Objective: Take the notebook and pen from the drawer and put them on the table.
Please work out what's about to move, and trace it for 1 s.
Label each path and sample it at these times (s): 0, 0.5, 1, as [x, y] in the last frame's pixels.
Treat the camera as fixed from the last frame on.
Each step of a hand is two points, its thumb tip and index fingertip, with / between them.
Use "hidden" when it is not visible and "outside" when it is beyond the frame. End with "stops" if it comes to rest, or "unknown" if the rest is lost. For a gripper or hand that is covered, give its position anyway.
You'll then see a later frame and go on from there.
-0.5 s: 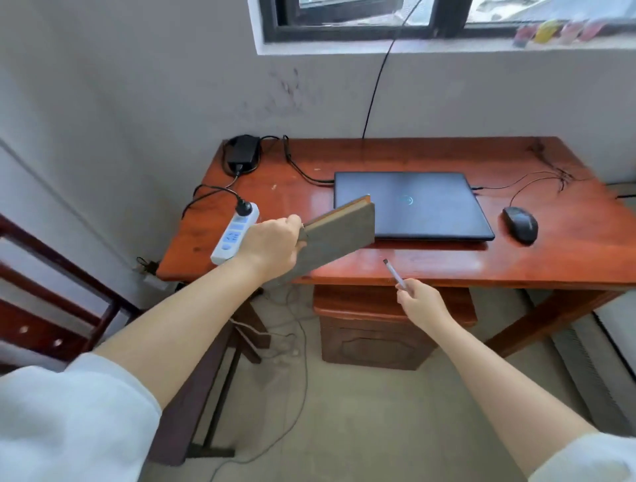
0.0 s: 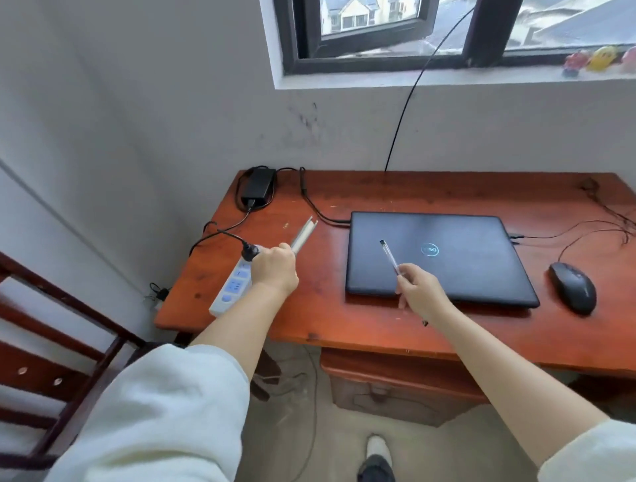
gray ring-bound notebook: [294, 248] [300, 274] [293, 275]
white pen: [401, 276] [384, 257] [339, 264]
left hand: [285, 265]/[278, 256] [335, 271]/[331, 256] [305, 268]/[301, 260]
right hand: [404, 279]/[392, 274] [389, 259]/[383, 258] [336, 271]/[342, 270]

